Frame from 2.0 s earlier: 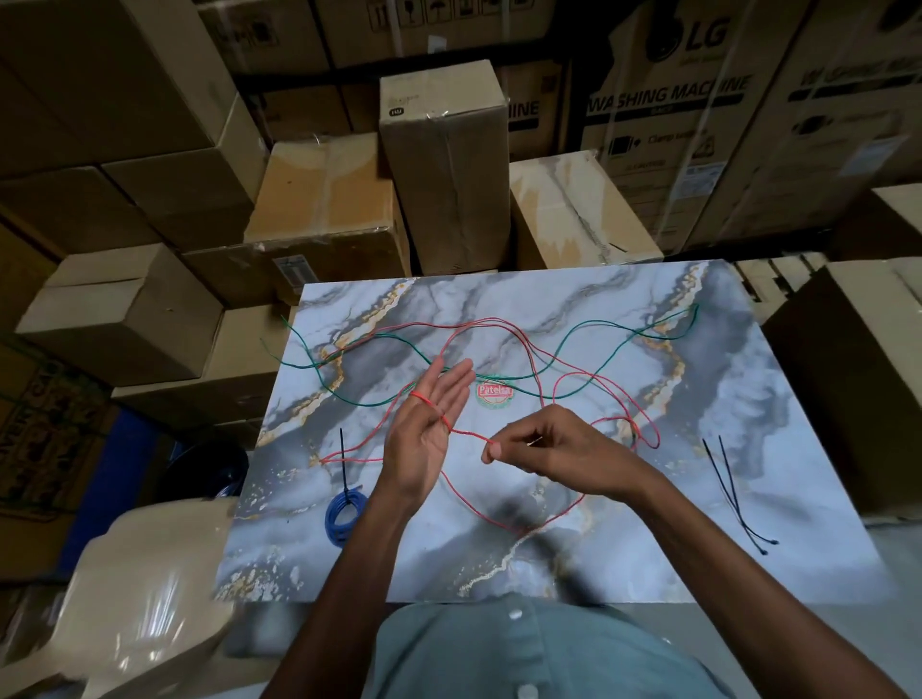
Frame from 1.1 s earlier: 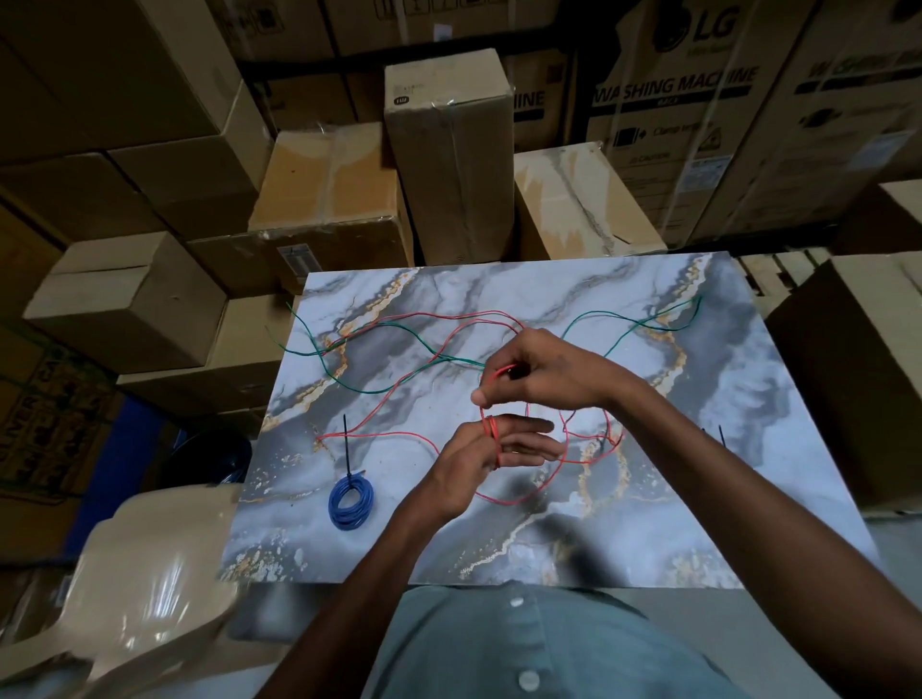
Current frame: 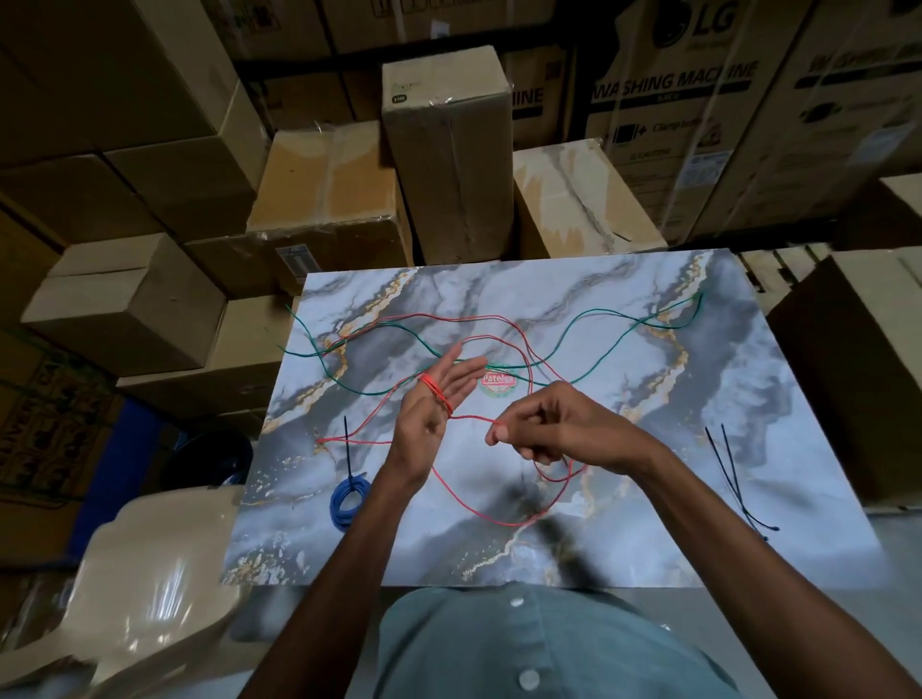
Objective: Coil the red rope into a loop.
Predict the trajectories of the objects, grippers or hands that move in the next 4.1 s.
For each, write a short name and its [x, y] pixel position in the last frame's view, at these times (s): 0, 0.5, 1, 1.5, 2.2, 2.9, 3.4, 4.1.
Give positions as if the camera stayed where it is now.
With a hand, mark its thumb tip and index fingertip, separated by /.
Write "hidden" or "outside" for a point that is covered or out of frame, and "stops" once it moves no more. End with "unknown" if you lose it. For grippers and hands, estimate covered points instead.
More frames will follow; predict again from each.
red rope: [468, 417] [494, 433] [487, 423] [466, 401] [460, 411] [492, 434] [496, 418] [498, 366]
left hand: [447, 407]/[459, 349] [493, 438]/[550, 427] [464, 421]/[556, 395] [439, 383]/[514, 351] [421, 368]/[485, 365] [471, 377]/[545, 415] [500, 414]/[524, 455] [449, 358]/[453, 399]
right hand: [499, 431]/[493, 443] [502, 402]/[502, 407] [489, 426]/[470, 426] [497, 423]/[485, 452] [503, 467]/[517, 485] [488, 383]/[491, 390] [506, 399]/[560, 370] [553, 415]/[573, 403]

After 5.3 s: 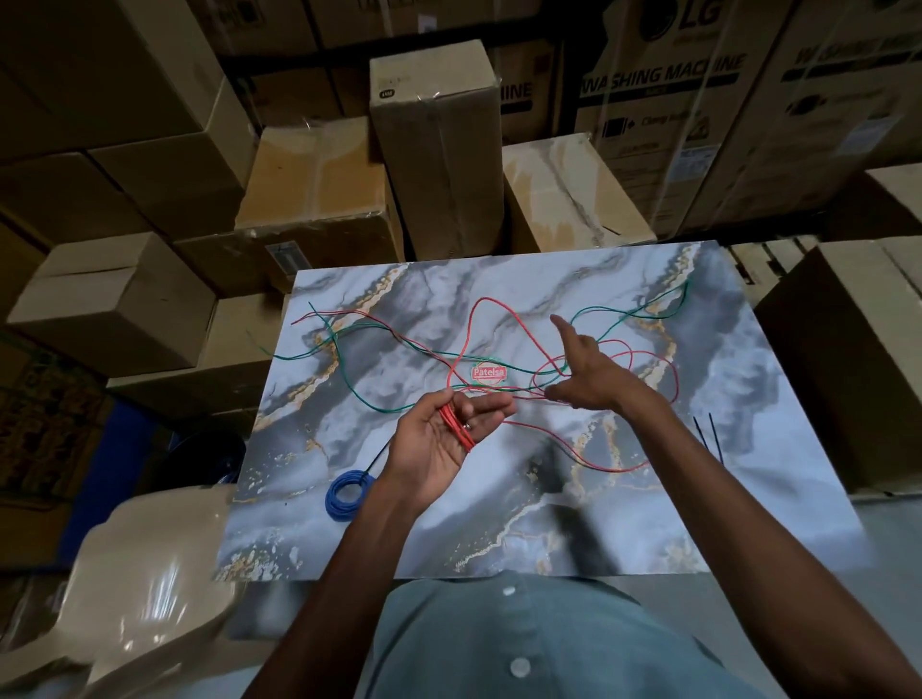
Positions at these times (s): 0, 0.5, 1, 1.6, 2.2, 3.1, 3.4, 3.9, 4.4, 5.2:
red rope: [458, 422] [459, 427] [467, 429] [412, 374] [460, 425] [424, 401] [437, 409] [493, 437] [481, 427] [448, 411]
left hand: [458, 392]/[473, 416] [463, 402]/[483, 417] [475, 389]/[494, 412] [380, 336]/[416, 316] [459, 394]/[495, 423] [357, 360]/[438, 348] [422, 369]/[471, 372] [490, 425]/[543, 452] [466, 407]/[539, 394] [433, 369]/[470, 370]
right hand: [549, 393]/[551, 318] [497, 346]/[488, 325] [450, 359]/[501, 392] [455, 410]/[483, 463] [475, 404]/[482, 422] [481, 435]/[477, 454] [486, 418]/[487, 436] [484, 383]/[496, 390] [498, 431]/[491, 442] [506, 469]/[491, 468]

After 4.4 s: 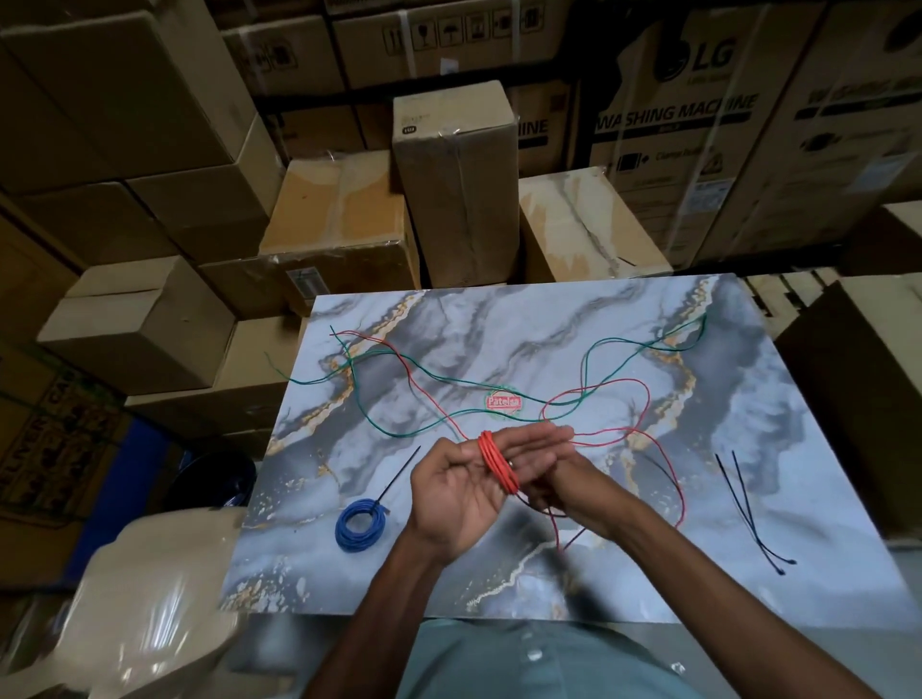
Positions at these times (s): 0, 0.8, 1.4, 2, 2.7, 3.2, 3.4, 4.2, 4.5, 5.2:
red rope: [498, 461] [465, 443] [504, 484] [492, 464] [523, 479] [487, 485] [477, 490] [460, 480] [469, 495] [473, 459]
left hand: [485, 441]/[559, 429] [453, 401]/[488, 401] [517, 445]/[544, 479] [513, 465]/[529, 493] [518, 497]/[502, 502] [492, 491]/[475, 508] [484, 497]/[463, 521] [482, 449]/[491, 488] [489, 458]/[509, 499] [476, 411]/[522, 443]
right hand: [515, 465]/[509, 477] [524, 506]/[509, 504] [545, 439]/[524, 436] [549, 389]/[567, 372] [550, 405]/[537, 413] [597, 361]/[586, 367] [594, 379]/[625, 387] [481, 401]/[490, 436] [483, 425]/[493, 435] [474, 410]/[480, 434]

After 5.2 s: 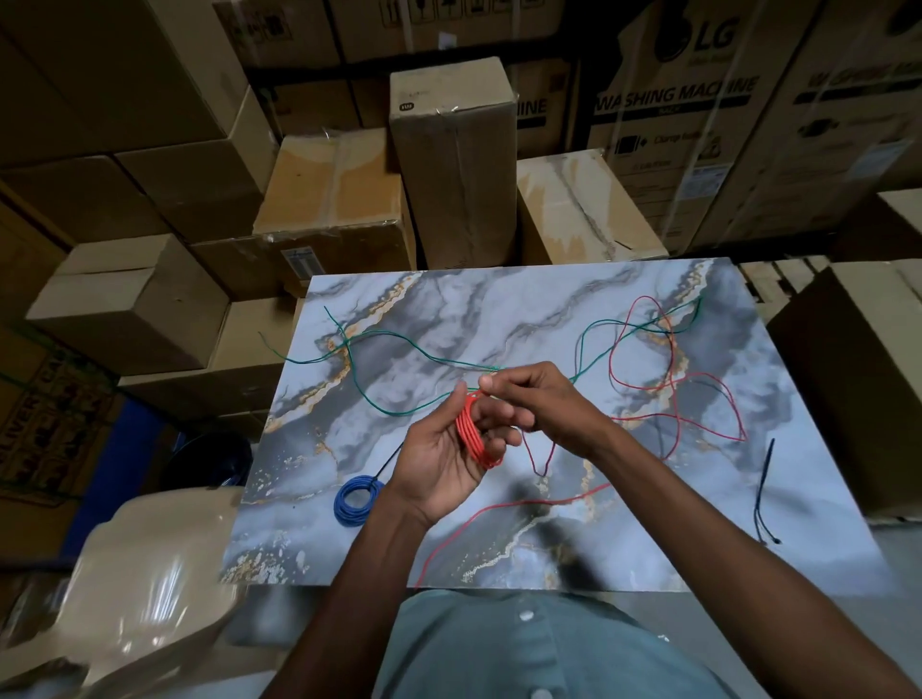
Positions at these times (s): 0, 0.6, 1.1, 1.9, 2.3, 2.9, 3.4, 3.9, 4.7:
red rope: [473, 431] [451, 407] [460, 422] [506, 458] [474, 428] [443, 411] [496, 460] [514, 460] [427, 379]
left hand: [477, 383]/[521, 414] [389, 371]/[472, 361] [445, 382]/[496, 394] [499, 425]/[560, 452] [464, 404]/[520, 395] [433, 387]/[468, 371] [487, 406]/[546, 465] [492, 393]/[578, 473] [410, 349]/[451, 331]
right hand: [473, 385]/[479, 409] [487, 445]/[469, 451] [494, 412]/[496, 437] [499, 386]/[519, 396] [490, 435]/[493, 465] [499, 438]/[498, 460] [509, 400]/[521, 427] [512, 390]/[524, 404] [510, 419]/[504, 450]

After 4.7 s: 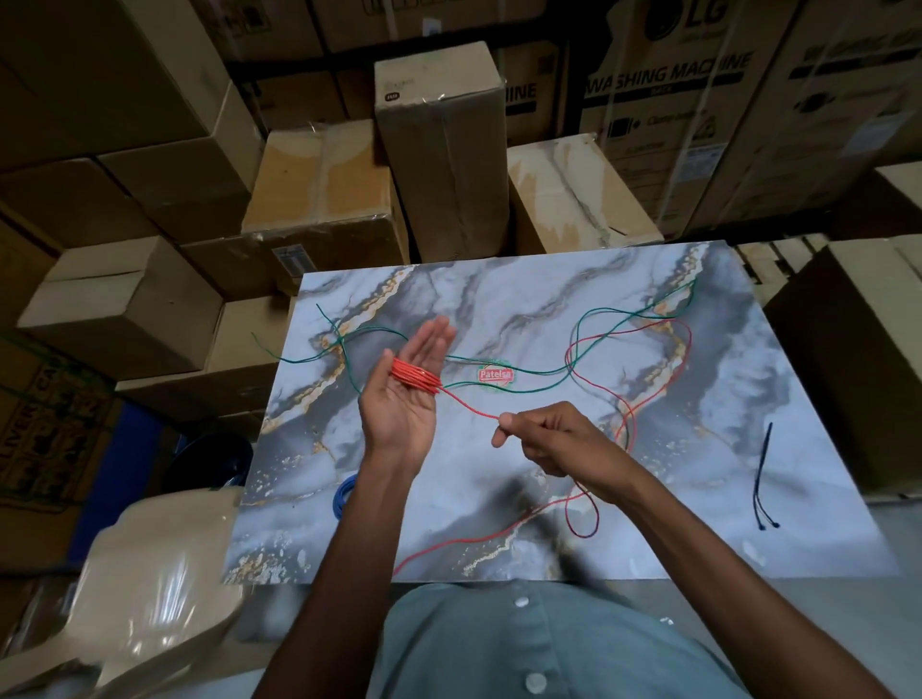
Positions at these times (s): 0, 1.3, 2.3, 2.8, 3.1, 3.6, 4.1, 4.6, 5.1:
red rope: [418, 376] [445, 379] [454, 397] [481, 429] [472, 426] [445, 386] [447, 396] [489, 433] [496, 433]
left hand: [400, 347]/[441, 327] [427, 348]/[473, 332] [433, 358]/[493, 368] [475, 389]/[530, 460] [453, 371]/[491, 462] [386, 341]/[482, 335] [427, 356]/[477, 358] [523, 436]/[527, 446] [529, 446]/[536, 476]
right hand: [503, 414]/[498, 445] [469, 386]/[468, 412] [482, 408]/[498, 444] [488, 380]/[502, 399] [485, 384]/[488, 398] [484, 430]/[473, 445] [490, 445]/[496, 468] [526, 420]/[529, 437] [500, 395]/[507, 411]

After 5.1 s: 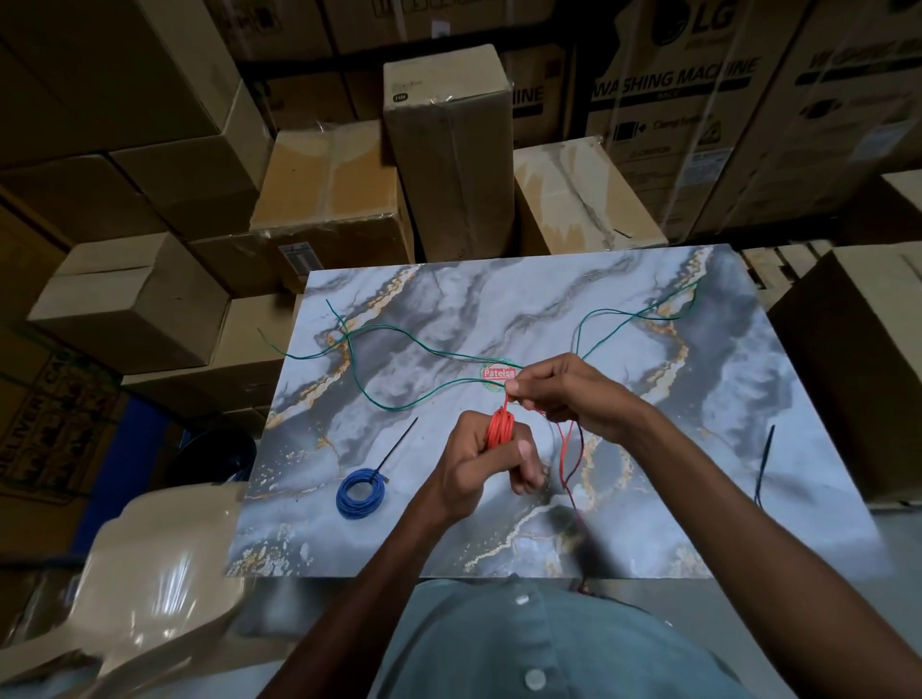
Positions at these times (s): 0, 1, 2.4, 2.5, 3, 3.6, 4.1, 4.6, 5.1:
red rope: [500, 428] [430, 376] [460, 416] [430, 403] [343, 370] [402, 419] [436, 417] [446, 423] [456, 428]
left hand: [533, 441]/[539, 471] [412, 344]/[449, 346] [471, 389]/[509, 422] [431, 369]/[474, 399] [327, 334]/[365, 337] [389, 391]/[418, 389] [433, 387]/[461, 395] [442, 392]/[470, 401] [461, 398]/[483, 414]
right hand: [504, 391]/[511, 407] [495, 424]/[479, 432] [457, 351]/[491, 373] [460, 356]/[504, 376] [517, 401]/[518, 411] [555, 333]/[539, 332] [532, 129]/[530, 136] [544, 315]/[550, 323] [539, 315]/[526, 327]

